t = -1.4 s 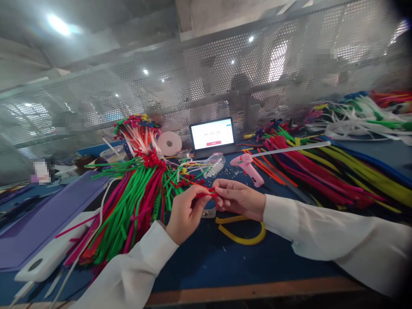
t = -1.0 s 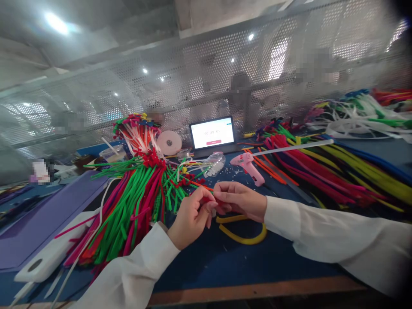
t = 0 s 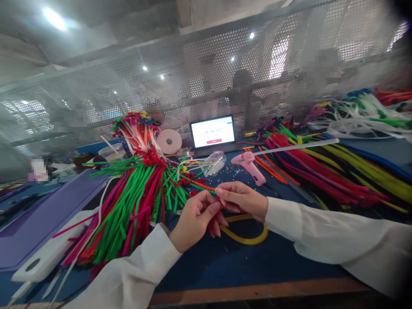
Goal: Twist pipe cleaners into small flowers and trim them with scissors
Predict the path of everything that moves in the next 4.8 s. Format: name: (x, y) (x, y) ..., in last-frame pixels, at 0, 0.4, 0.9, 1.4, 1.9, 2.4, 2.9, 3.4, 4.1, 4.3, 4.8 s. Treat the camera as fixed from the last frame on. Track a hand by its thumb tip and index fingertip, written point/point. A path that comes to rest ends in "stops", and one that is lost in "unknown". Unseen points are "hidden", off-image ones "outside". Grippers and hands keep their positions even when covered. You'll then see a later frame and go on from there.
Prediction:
red pipe cleaner: (219, 203) (218, 203) (220, 199) (222, 199) (212, 210) (217, 203) (219, 204) (220, 204) (216, 203) (217, 206) (215, 200)
left hand: (220, 202)/(218, 208) (219, 200)/(217, 208) (217, 199)/(214, 206) (217, 204)/(215, 210) (215, 202)/(212, 209) (213, 208)/(212, 212) (213, 208)/(210, 212) (212, 206)/(210, 209) (209, 207)/(213, 204) (217, 206)/(214, 214) (210, 204)/(212, 204)
right hand: (218, 189)/(224, 203) (218, 185)/(222, 201) (221, 181)/(225, 196) (222, 179)/(221, 203) (221, 204)/(221, 211) (217, 204)/(220, 208) (218, 200)/(221, 208) (219, 196)/(218, 205) (217, 199)/(220, 202) (224, 201)/(224, 204) (222, 199)/(220, 201)

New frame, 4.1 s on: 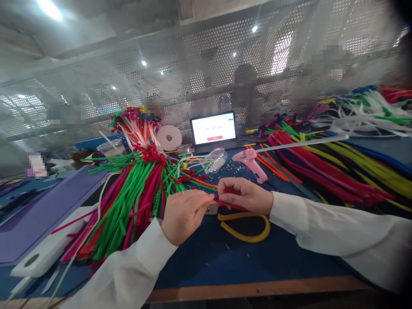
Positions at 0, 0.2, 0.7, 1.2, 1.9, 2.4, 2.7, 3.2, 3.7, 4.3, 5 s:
left hand: (210, 204)/(214, 201) (219, 203)/(215, 212) (212, 201)/(213, 201) (210, 204)/(215, 202) (219, 207)/(218, 211) (188, 187)/(191, 193) (226, 208)/(225, 213) (223, 204)/(223, 212) (224, 204)/(225, 211) (224, 205)/(223, 213) (231, 210)/(229, 216)
right hand: (219, 197)/(222, 200) (226, 198)/(226, 202) (223, 196)/(222, 199) (223, 187)/(225, 195) (220, 197)/(226, 195) (219, 186)/(223, 195) (215, 193)/(220, 197) (218, 186)/(222, 200) (219, 186)/(224, 199) (224, 190)/(226, 197) (225, 204)/(228, 201)

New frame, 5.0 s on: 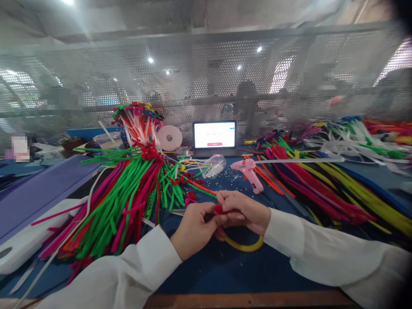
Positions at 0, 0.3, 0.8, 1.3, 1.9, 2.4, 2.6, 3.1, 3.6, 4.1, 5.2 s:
red pipe cleaner: (218, 209) (219, 208) (217, 205) (218, 206) (219, 213) (216, 202) (218, 203) (219, 209) (221, 200) (220, 197) (215, 198)
left hand: (231, 217)/(228, 223) (231, 217)/(229, 222) (224, 209)/(222, 219) (219, 210)/(219, 200) (209, 212)/(219, 212) (219, 203)/(222, 212) (220, 203)/(223, 214) (224, 208)/(229, 216) (220, 207)/(223, 210) (210, 205)/(219, 206) (220, 211)/(220, 201)
right hand: (224, 211)/(227, 208) (222, 208)/(226, 208) (225, 207)/(221, 204) (225, 204)/(223, 203) (223, 210)/(221, 211) (223, 204)/(224, 201) (223, 211)/(215, 194) (224, 205)/(223, 204) (224, 188)/(226, 194) (222, 195)/(223, 196) (221, 204)/(218, 205)

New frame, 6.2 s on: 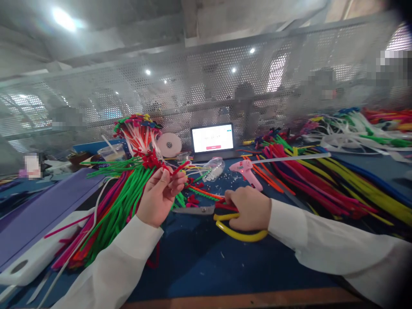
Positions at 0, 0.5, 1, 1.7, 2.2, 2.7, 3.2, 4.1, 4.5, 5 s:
red pipe cleaner: (173, 174) (160, 168) (176, 176) (173, 175) (159, 169) hidden hidden hidden hidden hidden
scissors with yellow and red handles: (225, 213) (226, 196) (222, 201) (223, 196) (222, 206) (222, 205) (219, 205) stops
bunch of green, red and magenta pipe cleaners: (122, 209) (122, 209) (122, 209) (122, 209) (122, 209) (122, 209) (122, 209) (117, 211) (113, 212) (118, 211)
left hand: (169, 172)/(171, 172) (154, 167)/(160, 168) (177, 177)/(179, 178) (175, 175)/(177, 178) (162, 172)/(160, 164) (152, 205)/(153, 195) (128, 212)/(130, 194) (132, 208)/(136, 196) (118, 198)/(121, 199) (115, 198)/(121, 198)
right hand: (233, 217)/(232, 205) (227, 197)/(217, 212) (227, 203)/(216, 217) (219, 195)/(224, 214) (222, 212)/(234, 208) (222, 212)/(232, 204) (221, 212)/(228, 203) (219, 210)/(221, 210) stops

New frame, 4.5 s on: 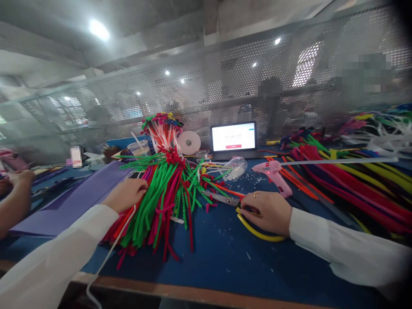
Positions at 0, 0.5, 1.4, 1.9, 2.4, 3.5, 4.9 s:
bunch of green, red and magenta pipe cleaners: (151, 200) (153, 199) (154, 196) (151, 202) (152, 203) (154, 203) (160, 202)
left hand: (146, 189)/(148, 190) (143, 188)/(148, 189) (168, 210)/(175, 197) (149, 198)/(158, 184) unknown
right hand: (243, 210)/(245, 210) (244, 210)/(245, 211) (244, 211)/(245, 211) (245, 211)/(245, 211) (244, 212)/(245, 211) (244, 212)/(245, 211) (246, 205)/(246, 200)

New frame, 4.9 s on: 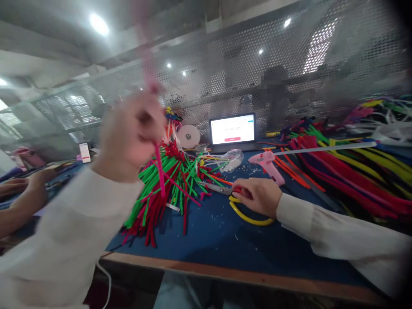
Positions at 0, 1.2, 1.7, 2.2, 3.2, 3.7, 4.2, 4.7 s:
magenta pipe cleaner: hidden (238, 181) (231, 187) (232, 186) (233, 186) (237, 185) (238, 184) (232, 188)
right hand: (237, 192)/(237, 189) (236, 186)/(246, 198) (240, 174)/(243, 189) (239, 177)/(245, 195) (235, 184)/(238, 187) (243, 171)/(242, 184) (241, 172)/(239, 190) (239, 192)/(238, 195)

